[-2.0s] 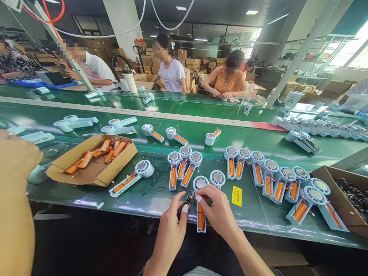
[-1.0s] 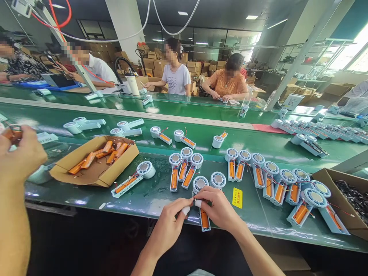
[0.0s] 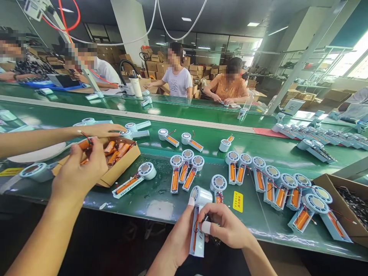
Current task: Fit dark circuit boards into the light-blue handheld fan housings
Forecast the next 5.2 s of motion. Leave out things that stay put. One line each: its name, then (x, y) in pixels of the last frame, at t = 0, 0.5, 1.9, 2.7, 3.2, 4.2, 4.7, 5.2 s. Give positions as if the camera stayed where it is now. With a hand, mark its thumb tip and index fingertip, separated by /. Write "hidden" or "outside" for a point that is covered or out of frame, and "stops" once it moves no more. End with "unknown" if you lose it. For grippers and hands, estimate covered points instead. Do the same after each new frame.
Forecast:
light-blue handheld fan housing: (199, 215) (197, 203) (203, 206) (196, 196) (199, 194) (200, 184) (200, 180) (199, 184)
dark circuit board: (214, 236) (218, 228) (206, 213) (201, 208) (199, 214) (199, 195) (198, 187) (197, 191)
left hand: (195, 197)/(208, 215) (196, 205)/(200, 198) (200, 210)/(202, 198) (192, 205)/(192, 194) (198, 203)/(200, 198) unknown
right hand: (201, 227)/(200, 224) (209, 204)/(207, 204) (206, 210)/(213, 232) (206, 219)/(202, 199) (202, 236)/(198, 203) (288, 186)/(282, 181) unknown

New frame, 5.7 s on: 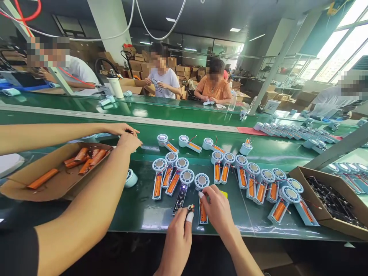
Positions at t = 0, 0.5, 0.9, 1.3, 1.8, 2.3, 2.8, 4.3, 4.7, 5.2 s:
light-blue handheld fan housing: (202, 194) (204, 207) (204, 209) (204, 211) (203, 212) (202, 213) (203, 210) (200, 215) stops
dark circuit board: (190, 210) (191, 214) (189, 210) (186, 209) (184, 211) (181, 213) (190, 213) (187, 213) stops
left hand: (190, 215)/(195, 211) (202, 209)/(201, 207) (199, 205)/(198, 212) (197, 203)/(192, 222) (197, 208)/(198, 219) (192, 210)/(193, 208) (189, 215)/(193, 224) (185, 216)/(193, 219) (184, 216)/(187, 207) (185, 217)/(189, 212)
right hand: (206, 193)/(203, 196) (209, 214)/(201, 203) (216, 212)/(206, 199) (203, 216)/(195, 209) (205, 214)/(195, 212) (203, 212)/(197, 213) (202, 212)/(199, 218) (208, 212)/(200, 208) (210, 219)/(202, 222) (219, 224)/(203, 225)

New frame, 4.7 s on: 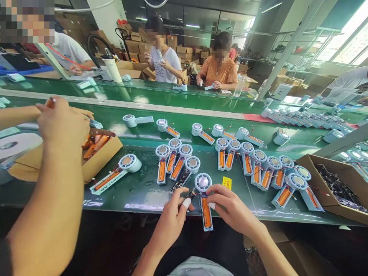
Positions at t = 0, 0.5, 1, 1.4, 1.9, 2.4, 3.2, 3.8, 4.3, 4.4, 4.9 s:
dark circuit board: (190, 196) (189, 198) (196, 199) (193, 197) (193, 200) (183, 208) (188, 202) (190, 204) (189, 202) (187, 203) (186, 206)
left hand: (187, 200)/(190, 191) (188, 201)/(192, 196) (198, 206)/(203, 207) (192, 203)/(198, 211) (190, 208)/(195, 196) (192, 205)/(198, 198) (185, 212)/(200, 198) (184, 212)/(203, 201) (186, 209)/(196, 193) (187, 207)/(188, 189) (188, 208)/(195, 199)
right hand: (213, 203)/(205, 206) (221, 208)/(206, 208) (204, 203)/(200, 205) (203, 200)/(195, 200) (204, 197)/(199, 203) (204, 198)/(195, 200) (214, 201)/(207, 203) (210, 196)/(204, 195) (203, 197)/(199, 192) (206, 196)/(200, 192) (202, 198)/(193, 197)

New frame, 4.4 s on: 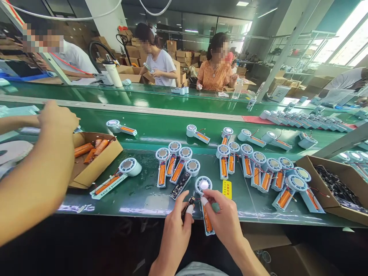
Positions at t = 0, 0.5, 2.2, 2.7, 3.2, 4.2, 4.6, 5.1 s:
light-blue handheld fan housing: (205, 201) (204, 198) (200, 206) (200, 200) (200, 201) (199, 198) (196, 192) (217, 187)
dark circuit board: (188, 206) (187, 209) (218, 228) (220, 220) (211, 228) (209, 215) (201, 208) (220, 199)
left hand: (188, 210)/(189, 192) (189, 212)/(195, 202) (189, 191)/(213, 202) (201, 201)/(203, 201) (199, 205)/(201, 205) (196, 200)/(199, 193) (197, 201)/(194, 189) (198, 197)/(201, 190)
right hand: (207, 199)/(201, 195) (202, 201)/(194, 200) (209, 212)/(206, 209) (213, 207)/(212, 194) (206, 233)/(210, 240) (207, 219)/(206, 202) (207, 219)/(202, 195) (217, 212)/(223, 189)

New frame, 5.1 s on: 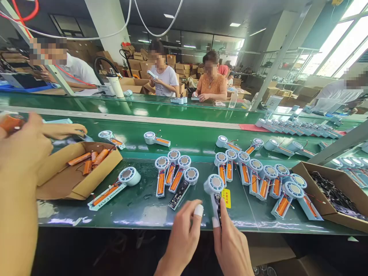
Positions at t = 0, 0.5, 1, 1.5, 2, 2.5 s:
dark circuit board: (179, 194) (187, 198) (186, 198) (187, 197) (185, 194) (186, 193)
light-blue handheld fan housing: (216, 195) (208, 189) stops
dark circuit board: (219, 207) (212, 200) stops
left hand: (197, 206)/(200, 199) (187, 207)/(187, 193) (186, 207)/(188, 194) (186, 204)/(188, 191) stops
right hand: (216, 221)/(221, 197) (214, 211)/(212, 197) (213, 212)/(211, 198) (210, 208)/(208, 194) stops

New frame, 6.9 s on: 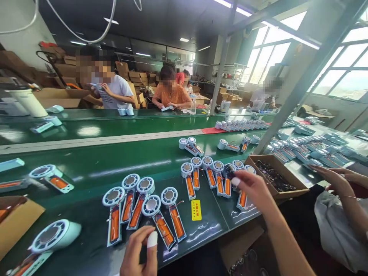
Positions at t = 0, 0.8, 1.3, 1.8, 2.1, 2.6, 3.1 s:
light-blue handheld fan housing: (158, 219) (155, 217) (154, 224) (152, 225) (152, 227) (150, 229) (154, 237)
dark circuit board: (229, 172) (126, 250) (121, 268) (121, 275) (128, 256) (133, 251) (120, 262)
left hand: (153, 239)/(155, 232) (132, 254)/(136, 254) (130, 258)/(132, 247) (137, 260)/(140, 268) (137, 244)/(146, 243) (151, 236)/(154, 247) (139, 247)/(137, 244)
right hand: (231, 180)/(230, 176) (154, 226)/(162, 233) (160, 227)/(152, 232) (163, 238)/(154, 248) (159, 237)/(154, 243) (163, 235)/(155, 237) (150, 251)/(139, 252)

